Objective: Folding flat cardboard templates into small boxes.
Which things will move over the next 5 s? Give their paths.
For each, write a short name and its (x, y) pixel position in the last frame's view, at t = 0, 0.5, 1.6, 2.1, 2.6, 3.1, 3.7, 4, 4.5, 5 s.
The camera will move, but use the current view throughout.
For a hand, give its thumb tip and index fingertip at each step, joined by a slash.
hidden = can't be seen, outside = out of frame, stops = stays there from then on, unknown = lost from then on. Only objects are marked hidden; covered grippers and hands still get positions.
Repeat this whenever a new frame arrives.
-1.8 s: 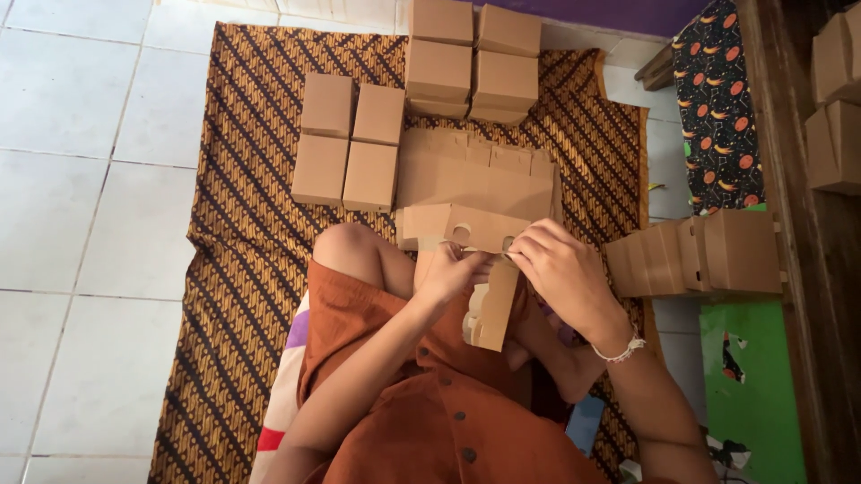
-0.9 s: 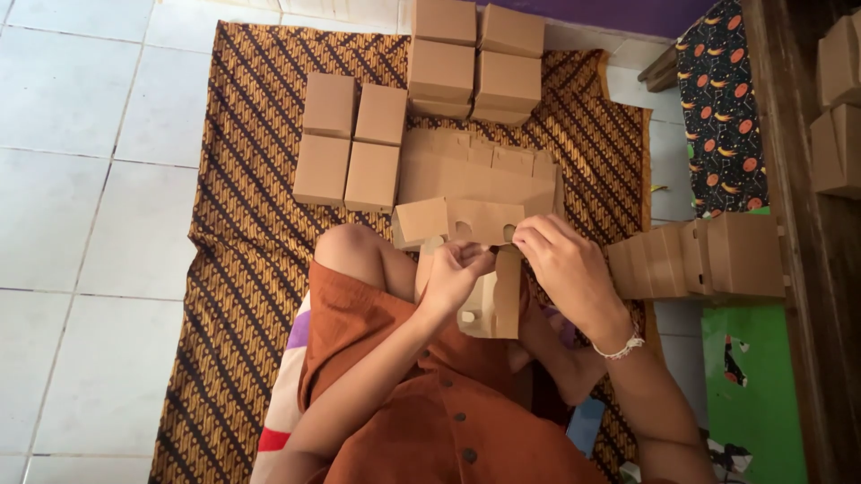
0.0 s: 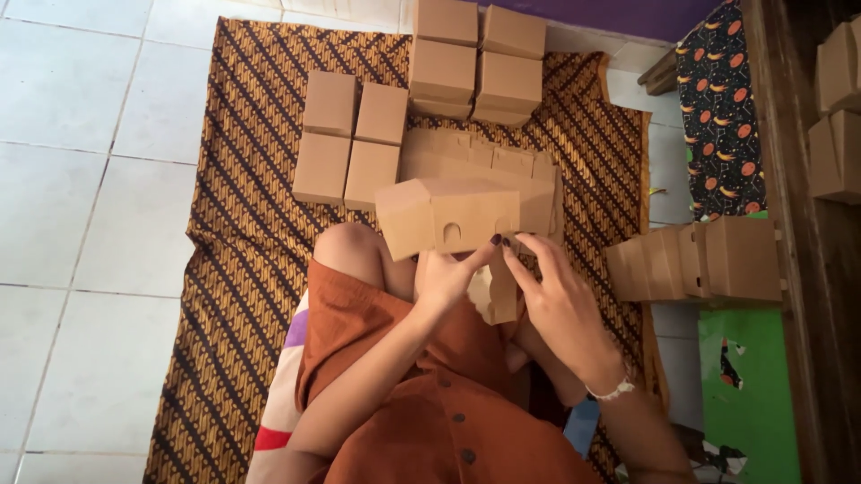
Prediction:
brown cardboard box: (460, 235) (468, 235) (484, 273) (486, 267) (492, 262) (481, 251) (481, 253) (480, 257) (478, 255) (472, 243)
left hand: (500, 249)/(482, 238) (506, 256)/(490, 241) (462, 246)/(468, 249) (457, 224)/(458, 236) (453, 237)/(456, 218) (491, 256)/(489, 245) (491, 260)/(489, 252) (490, 260)/(489, 253) (487, 257)/(489, 251) (482, 254)/(477, 239)
right hand: (529, 270)/(506, 247) (507, 264)/(493, 249) (520, 249)/(519, 250) (521, 245)/(515, 246) (532, 239)/(528, 241) (518, 241)/(518, 244) (515, 239)/(516, 240) (517, 240)/(513, 239) (514, 240)/(510, 238) (508, 242)/(508, 241)

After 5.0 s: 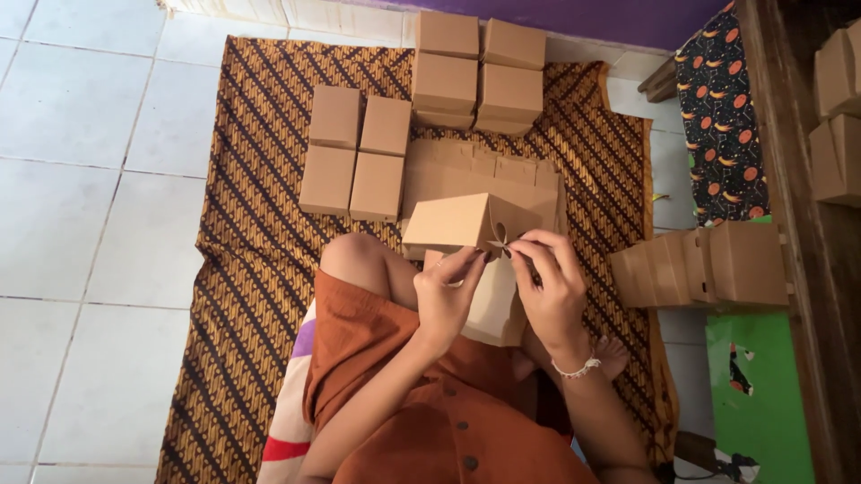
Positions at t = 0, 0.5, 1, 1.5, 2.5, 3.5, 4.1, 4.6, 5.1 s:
brown cardboard box: (474, 249) (469, 250) (457, 236) (450, 237) (458, 257) (451, 261) (451, 245) (457, 243) (460, 242)
left hand: (483, 259)/(479, 244) (486, 263)/(486, 248) (497, 266)/(497, 243) (487, 267)/(485, 262) (485, 275)/(493, 278) (463, 243)/(469, 257) (478, 254)/(482, 257) (483, 263)/(486, 255) (484, 264)/(483, 251)
right hand: (509, 248)/(509, 246) (501, 248)/(502, 249) (507, 260)/(501, 256) (512, 277)/(507, 270) (506, 255)/(507, 219) (518, 271)/(494, 284) (488, 280)/(494, 261) (491, 258)/(491, 253) (495, 253)/(493, 249)

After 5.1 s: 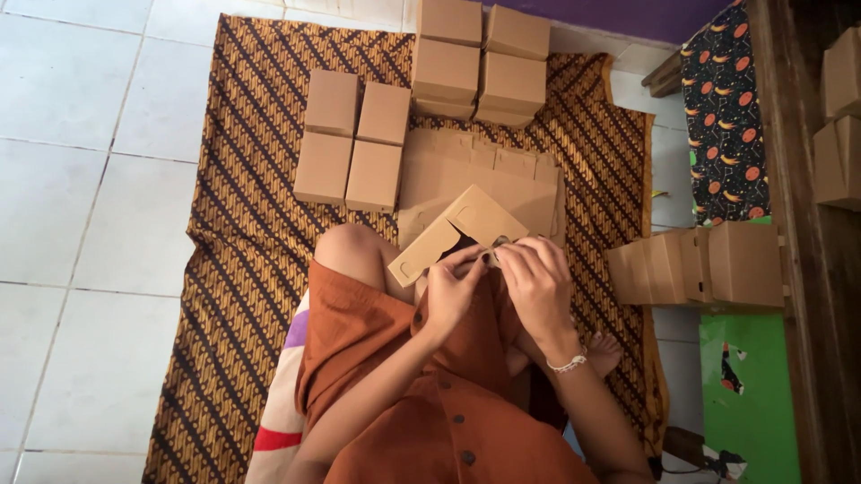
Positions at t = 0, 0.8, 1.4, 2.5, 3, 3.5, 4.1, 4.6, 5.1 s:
left hand: (484, 262)/(482, 248) (482, 251)/(481, 238) (493, 262)/(484, 237) (490, 253)/(471, 227) (493, 252)/(462, 237) (491, 255)/(461, 239) (492, 255)/(461, 232) stops
right hand: (496, 251)/(494, 247) (508, 246)/(506, 245) (510, 241)/(507, 240) (508, 239)/(509, 231) (505, 238)/(509, 229) (506, 242)/(509, 233) (506, 251)/(498, 227) (509, 249)/(502, 225) (506, 252)/(505, 233)

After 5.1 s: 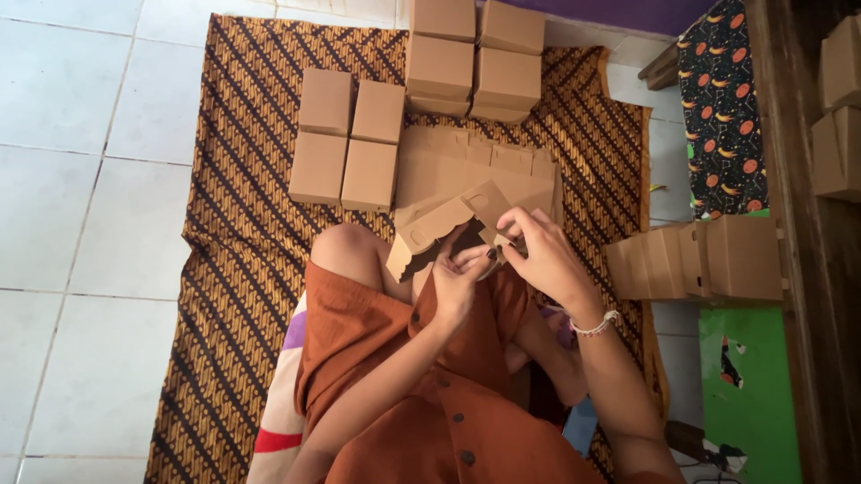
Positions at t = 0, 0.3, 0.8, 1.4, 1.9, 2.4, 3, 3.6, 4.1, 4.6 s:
brown cardboard box: (453, 233) (451, 233) (446, 236) (451, 230) (452, 200) (519, 190) (503, 205) (462, 230) (451, 232) (465, 254)
left hand: (491, 255)/(461, 228) (491, 254)/(464, 227) (491, 249)/(471, 227) (476, 237)/(470, 221) (497, 258)/(493, 246) (508, 275)/(497, 232) (418, 252)/(408, 216) (426, 234)/(389, 208) (424, 233)/(393, 211) (358, 218)/(398, 199)
right hand: (504, 249)/(502, 230) (506, 238)/(511, 236) (500, 238)/(505, 238) (482, 263)/(484, 244) (509, 249)/(518, 202) (551, 214)/(617, 174) (569, 235)/(607, 203) (519, 284)/(526, 226) (480, 294)/(492, 240) (486, 290)/(497, 274)

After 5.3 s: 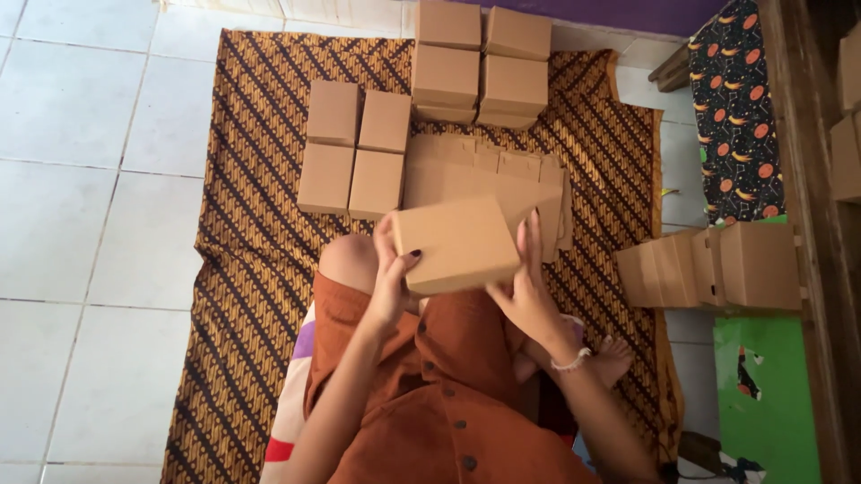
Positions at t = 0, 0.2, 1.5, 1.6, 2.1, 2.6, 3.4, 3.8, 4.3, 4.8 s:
brown cardboard box: (455, 245) (431, 223) (319, 169) stops
flat cardboard box template: (488, 179) (488, 179) (488, 179) (488, 179) (488, 179) (488, 179) (488, 198) (506, 196) (569, 177) (531, 276)
left hand: (412, 255)/(389, 213) (417, 260)/(360, 235) (396, 274)/(382, 252) (396, 274)/(381, 252) (394, 275)/(381, 252) (390, 275)/(380, 250) (387, 277)/(378, 254) (387, 277)/(377, 253) (413, 259)/(403, 231) (486, 263)/(470, 230)
right hand: (490, 276)/(519, 225) (498, 255)/(497, 230) (337, 166)/(358, 164) (335, 166)/(354, 162) (340, 171)/(358, 166) (500, 187)/(506, 188) (530, 239)/(544, 238) (557, 232)/(564, 228) (617, 216)/(621, 216) (512, 323)/(503, 295)

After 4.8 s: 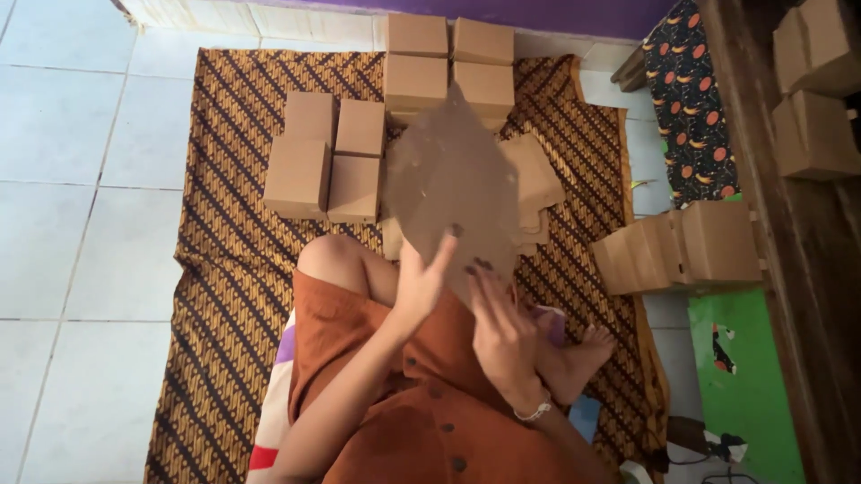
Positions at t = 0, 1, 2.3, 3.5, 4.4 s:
flat cardboard box template: (451, 195) (456, 240) (461, 212) (469, 218) (468, 216)
left hand: (452, 240)/(435, 209) (405, 266)/(433, 262) (452, 244)/(453, 234) (462, 250)/(461, 241) (464, 245)/(453, 226)
right hand: (484, 303)/(473, 273) (495, 229)/(492, 217) (498, 224)/(502, 225) (487, 232)/(491, 234) (492, 231)/(486, 228)

